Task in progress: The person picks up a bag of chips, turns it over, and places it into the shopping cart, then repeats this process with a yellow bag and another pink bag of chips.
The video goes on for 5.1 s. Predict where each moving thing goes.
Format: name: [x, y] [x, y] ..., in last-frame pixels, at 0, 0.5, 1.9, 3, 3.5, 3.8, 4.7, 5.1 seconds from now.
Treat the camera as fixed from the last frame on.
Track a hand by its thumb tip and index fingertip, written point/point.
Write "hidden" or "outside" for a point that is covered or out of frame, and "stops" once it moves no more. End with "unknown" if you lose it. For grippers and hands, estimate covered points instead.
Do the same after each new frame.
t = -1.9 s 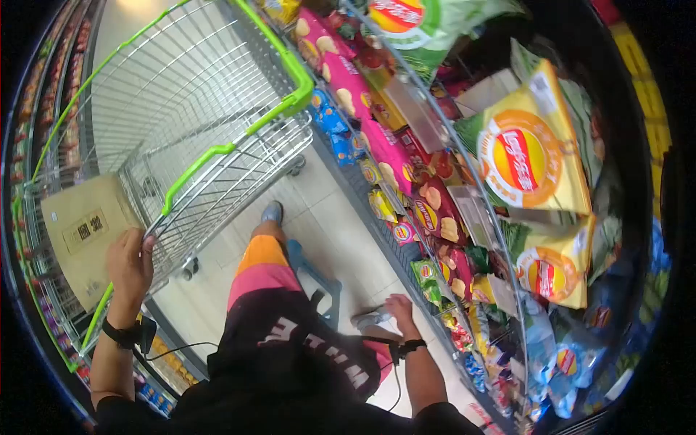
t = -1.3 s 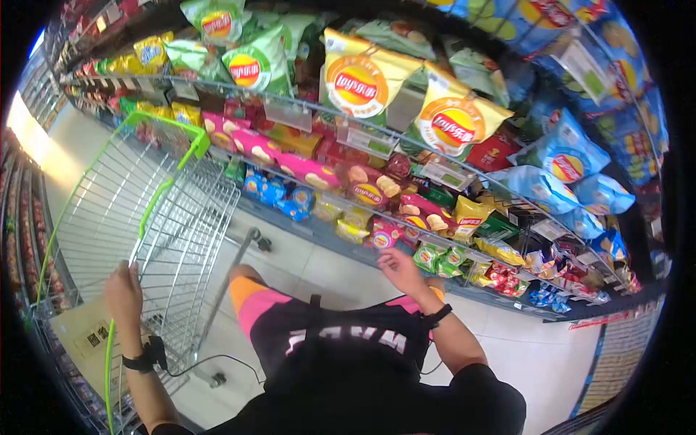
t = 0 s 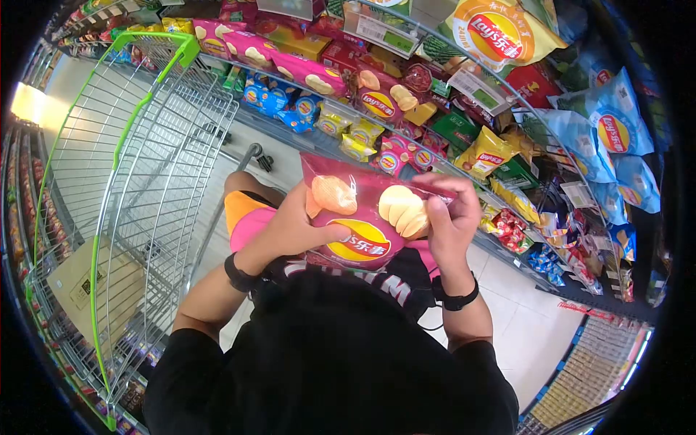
maroon Lay's chip bag: [364, 217] [367, 210] [348, 150] [380, 190] [355, 180] [371, 155] [103, 102] [110, 151]
left hand: [348, 236]/[347, 186] [355, 196]/[350, 164] [348, 182]/[331, 142] [357, 225]/[349, 161] [339, 161]/[343, 152] [328, 164]/[309, 128] [87, 152]/[65, 140] [99, 171]/[83, 148]
right hand: [428, 200]/[434, 181] [387, 212]/[389, 184] [369, 225]/[370, 185] [400, 199]/[406, 166] [381, 182]/[365, 180] [367, 186]/[383, 157] [395, 123]/[405, 87] [411, 113]/[421, 94]

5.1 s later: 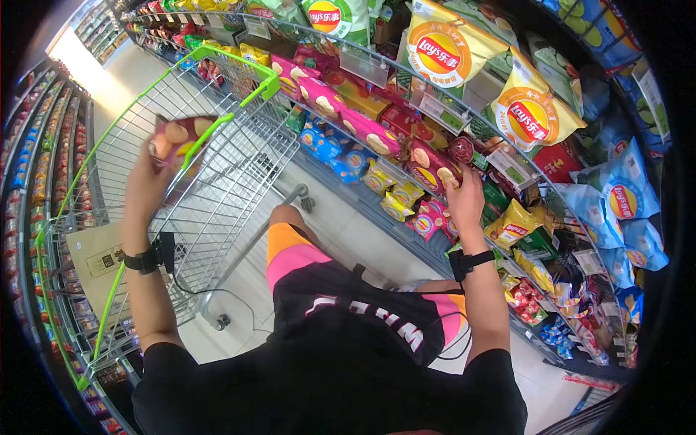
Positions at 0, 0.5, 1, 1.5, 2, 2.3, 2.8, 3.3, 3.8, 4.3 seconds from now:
maroon Lay's chip bag: [183, 150] [216, 200] stops
maroon Lay's chip bag: [433, 169] [437, 174] [444, 194] [393, 236] [404, 256] [385, 265] [388, 266] [392, 265] [389, 261] [381, 244]
left hand: [173, 164]/[160, 137] [206, 177]/[192, 148] [198, 182]/[189, 159] [281, 212]/[264, 168] [395, 265]/[400, 241] [377, 269]/[378, 256] [379, 263]/[380, 240] [384, 261]/[383, 238] [381, 256]/[380, 236] [364, 215]/[370, 209]
right hand: [452, 182]/[463, 166] [460, 193]/[464, 189] [470, 216]/[474, 214] [434, 232]/[439, 226] [442, 251]/[448, 237] [401, 272]/[407, 243] [409, 263]/[412, 248] [414, 261]/[414, 248] [410, 256]/[409, 244] [393, 265]/[396, 241]

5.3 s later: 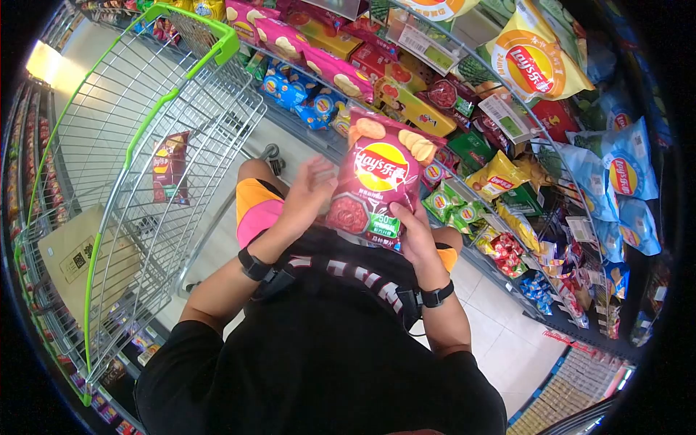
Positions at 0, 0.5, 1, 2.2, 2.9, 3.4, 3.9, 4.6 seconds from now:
maroon Lay's chip bag: [381, 177] [341, 161] [373, 201] [345, 198] [351, 190] [315, 158] [75, 120] [94, 138]
left hand: [333, 181]/[323, 157] [344, 189]/[327, 155] [348, 225]/[354, 184] [316, 161]/[332, 164] [325, 175]/[328, 167] [281, 193]/[257, 139] [67, 179]/[52, 162] [89, 168]/[72, 147]
right hand: [393, 205]/[394, 182] [370, 230]/[369, 195] [393, 205]/[398, 182] [364, 198]/[351, 194] [374, 188]/[363, 182] [352, 197]/[346, 176] [531, 407]/[547, 404] [535, 313]/[537, 309]

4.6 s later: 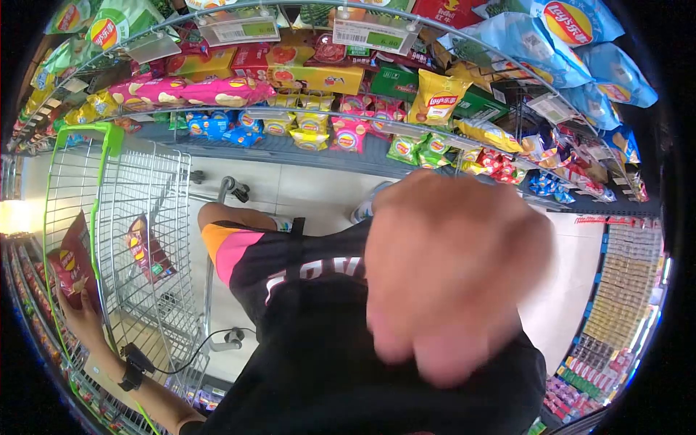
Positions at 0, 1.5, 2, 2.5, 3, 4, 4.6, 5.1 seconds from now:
maroon Lay's chip bag: [74, 264] [153, 254] stops
yellow Lay's chip bag: [438, 100] [414, 118] [301, 234] [310, 223] [315, 202] [312, 187] [271, 185] [310, 211]
left hand: [79, 291]/[60, 284] [262, 248]/[268, 240] [283, 267]/[282, 214] [290, 241]/[289, 215] [303, 233]/[297, 207] [282, 221]/[269, 197] [276, 215]/[254, 187] [293, 240]/[286, 203]
right hand: [419, 333]/[422, 327] [428, 138]/[433, 137] [318, 211]/[325, 199] [311, 209]/[308, 194] [321, 197]/[317, 181] [309, 211]/[310, 186] [297, 255]/[281, 205] [307, 219]/[307, 194]

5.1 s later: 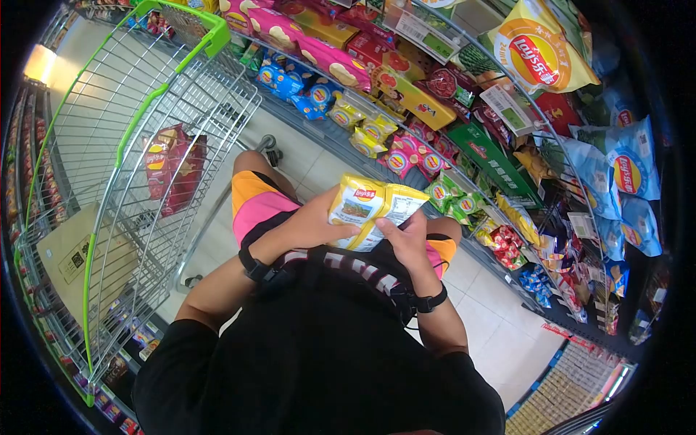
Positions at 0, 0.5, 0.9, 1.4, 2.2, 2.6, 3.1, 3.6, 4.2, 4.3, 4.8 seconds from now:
yellow Lay's chip bag: [372, 212] [371, 211] [370, 192] [372, 190] [369, 186] [390, 170] [347, 171] [199, 90] [153, 62] [172, 74] [221, 106]
left hand: [357, 232]/[363, 196] [358, 229]/[363, 196] [353, 208]/[346, 185] [356, 209]/[353, 192] [354, 207]/[353, 191] [338, 200]/[340, 172] [333, 192]/[325, 164] [175, 145]/[157, 125] [132, 101]/[116, 78] [131, 99]/[116, 75] [300, 186]/[308, 175]
right hand: [378, 219]/[385, 197] [379, 221]/[386, 196] [377, 210]/[378, 192] [387, 205]/[372, 199] [381, 207]/[370, 198] [386, 196]/[393, 178] [364, 198]/[378, 168] [330, 173]/[328, 147] [481, 172]/[485, 161] [514, 186]/[520, 177] [515, 223]/[523, 215]

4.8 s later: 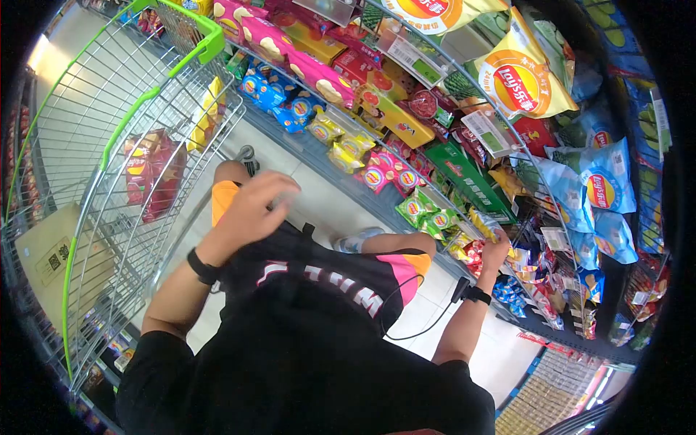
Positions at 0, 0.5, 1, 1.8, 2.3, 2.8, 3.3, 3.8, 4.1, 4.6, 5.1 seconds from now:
yellow Lay's chip bag: [486, 228] [477, 216] [403, 193] [351, 224] [346, 228] [351, 207] [364, 201] [331, 193] [356, 230] [362, 229] [335, 213]
left hand: [285, 200]/[294, 190] [283, 228]/[290, 221] [334, 239]/[343, 209] [335, 235]/[337, 203] [334, 231]/[334, 208] [333, 223]/[332, 205] [324, 238]/[329, 211] [328, 224]/[313, 183] [335, 256]/[335, 219] [331, 255]/[334, 213] [325, 214]/[324, 199]
right hand: [489, 238]/[497, 230] [498, 217]/[498, 215] [426, 205]/[429, 201] [388, 216]/[395, 189] [354, 230]/[358, 207] [355, 225]/[353, 207] [356, 224]/[366, 203] [344, 246]/[349, 221] [365, 239]/[377, 208] [368, 231]/[376, 212] [354, 224]/[340, 214]

